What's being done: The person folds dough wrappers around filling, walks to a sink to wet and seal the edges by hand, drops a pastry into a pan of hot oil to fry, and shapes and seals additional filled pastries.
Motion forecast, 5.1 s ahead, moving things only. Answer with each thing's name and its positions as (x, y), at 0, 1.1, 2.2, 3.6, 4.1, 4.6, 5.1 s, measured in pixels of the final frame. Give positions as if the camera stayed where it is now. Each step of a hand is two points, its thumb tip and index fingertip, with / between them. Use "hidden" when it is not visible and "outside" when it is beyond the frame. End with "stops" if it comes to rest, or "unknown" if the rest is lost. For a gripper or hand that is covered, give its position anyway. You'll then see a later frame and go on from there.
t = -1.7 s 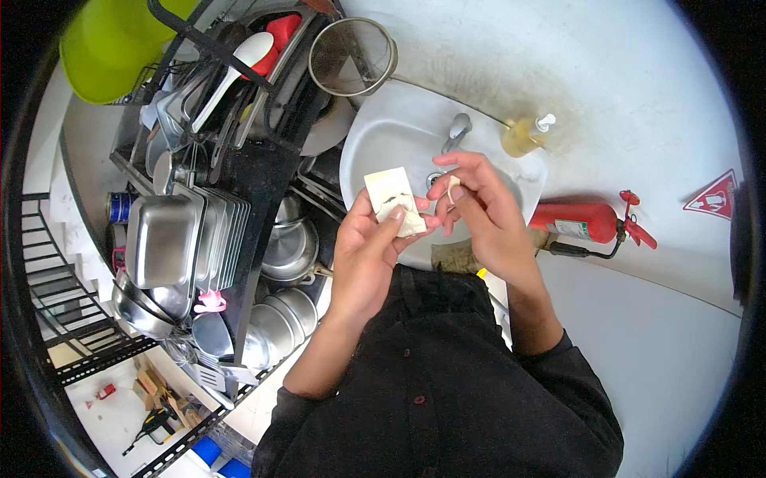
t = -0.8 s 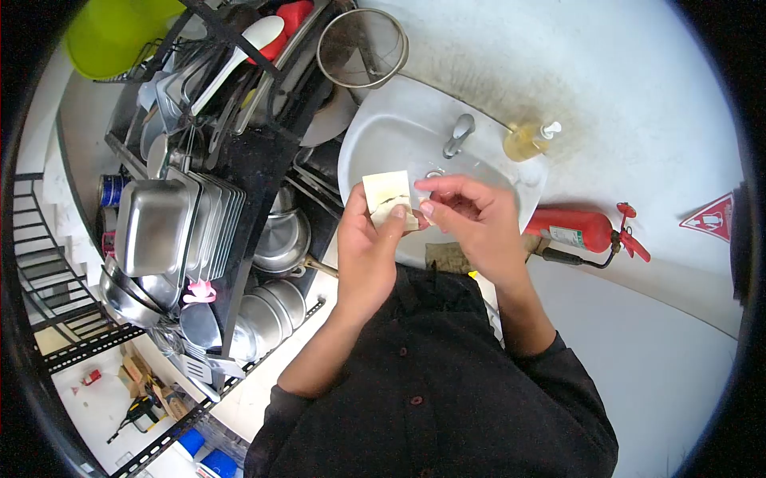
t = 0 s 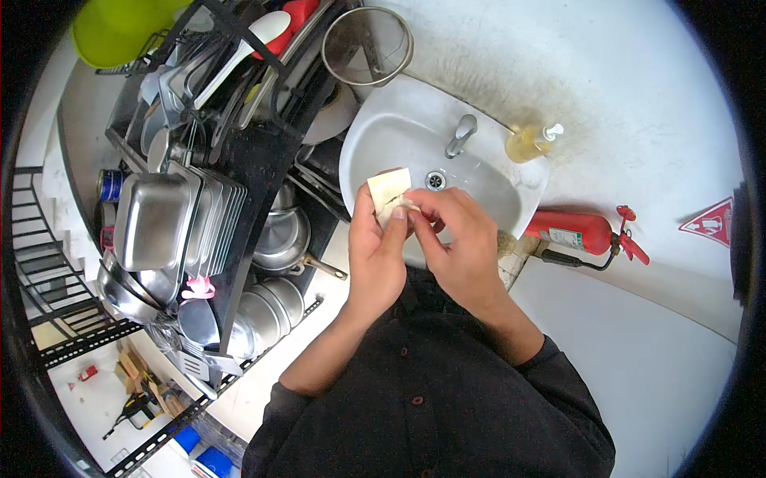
folded pale dough pastry: (391, 195) (404, 204) (402, 207) (400, 217) (390, 209) stops
left hand: (403, 206)/(400, 175) (396, 204)/(405, 176) (415, 217)/(407, 183) (402, 211)/(408, 198) (398, 216)/(396, 197) (394, 216)/(395, 201) (395, 204)/(394, 190)
right hand: (416, 216)/(416, 195) (430, 207)/(428, 178) (424, 228)/(434, 189) (430, 230)/(418, 216) (421, 227)/(422, 210) (412, 228)/(411, 215) (416, 224)/(417, 190)

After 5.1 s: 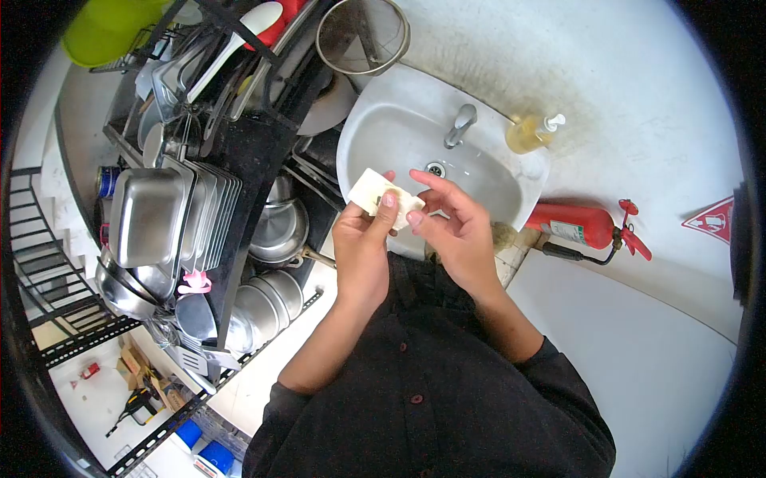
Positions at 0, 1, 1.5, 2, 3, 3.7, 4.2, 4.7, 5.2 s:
folded pale dough pastry: (384, 198) (389, 193) (399, 198) (401, 215) (411, 199) (407, 205) (412, 201) (412, 207) (411, 200)
left hand: (390, 195)/(389, 180) (390, 198)/(361, 164) (411, 206)/(394, 185) (421, 223)/(404, 196) (423, 198)/(417, 182) (420, 210)/(409, 190) (395, 199)/(415, 191) (401, 204)/(417, 206) (415, 206)/(415, 190)
right hand: (411, 215)/(413, 180) (415, 212)/(417, 179) (429, 207)/(434, 182) (437, 220)/(441, 203) (442, 200)/(441, 188) (435, 210)/(436, 203) (440, 202)/(440, 190) (434, 210)/(431, 203) (434, 201)/(431, 193)

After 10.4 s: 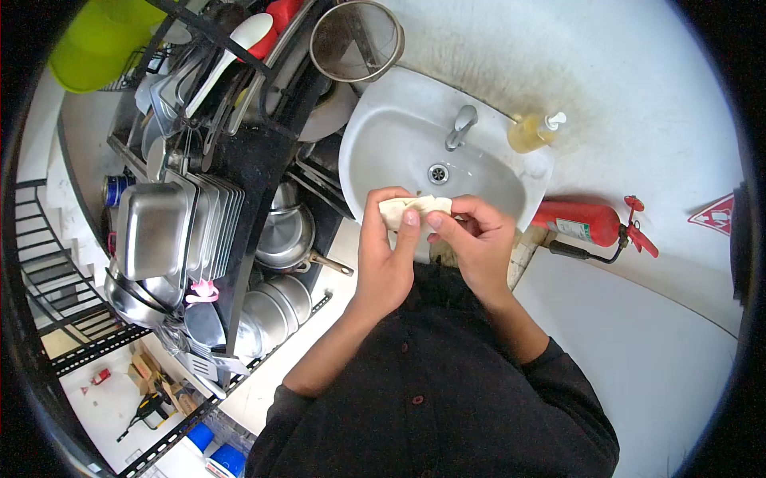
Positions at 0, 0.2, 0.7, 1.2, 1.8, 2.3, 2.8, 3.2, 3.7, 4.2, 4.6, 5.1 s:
folded pale dough pastry: (414, 210) (412, 217) (422, 215) (417, 218) (421, 221) (421, 224) (413, 204) (410, 204) (419, 211) (401, 217) (411, 240) (406, 268)
left hand: (411, 209)/(409, 199) (409, 216)/(405, 203) (400, 219)/(392, 182) (408, 217)/(416, 199) (414, 208)/(414, 201) (418, 213)/(417, 204) (420, 213)/(416, 196) (406, 206)/(406, 191) (391, 217)/(402, 190) (389, 223)/(385, 200) (404, 254)/(392, 222) (407, 276)/(389, 252)
right hand: (433, 216)/(434, 208) (432, 227)/(435, 215) (441, 223)/(444, 209) (435, 219)/(437, 210) (435, 216)/(434, 207) (434, 218)/(433, 209) (437, 205)/(434, 190) (433, 213)/(431, 192) (439, 219)/(433, 197) (439, 231)/(424, 197) (426, 252)/(425, 230) (414, 278)/(410, 255)

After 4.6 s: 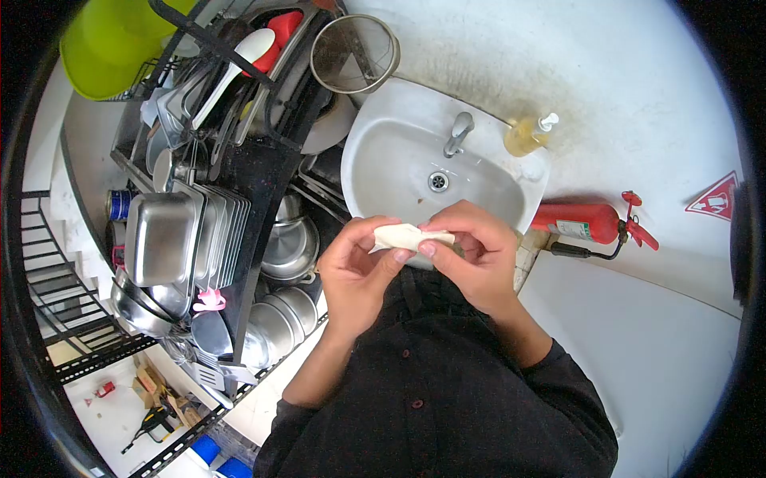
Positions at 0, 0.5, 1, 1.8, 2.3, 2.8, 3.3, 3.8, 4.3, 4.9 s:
folded pale dough pastry: (413, 238) (408, 262) (391, 270) (299, 445) outside outside outside outside outside outside
left hand: (407, 252)/(394, 222) (410, 272)/(392, 248) (400, 273)/(382, 253) (293, 453)/(291, 449) outside outside outside outside outside outside
right hand: (427, 249)/(425, 227) (416, 272)/(412, 248) (400, 273)/(394, 256) (305, 446)/(299, 435) outside outside outside outside outside outside

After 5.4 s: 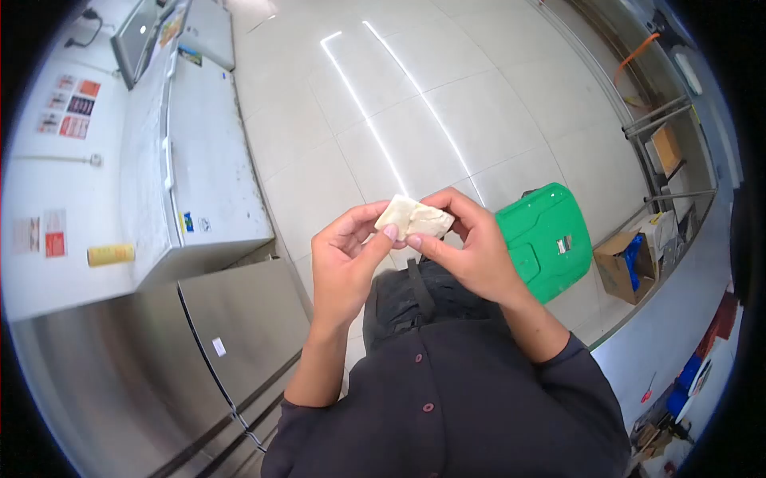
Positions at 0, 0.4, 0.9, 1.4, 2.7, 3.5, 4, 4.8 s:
folded pale dough pastry: (413, 221) (488, 38) outside outside (638, 4) hidden hidden hidden
left hand: (393, 224)/(394, 202) (469, 33)/(472, 31) outside outside outside outside outside outside
right hand: (414, 232)/(417, 215) (488, 37)/(488, 37) outside outside (642, 7)/(642, 7) unknown

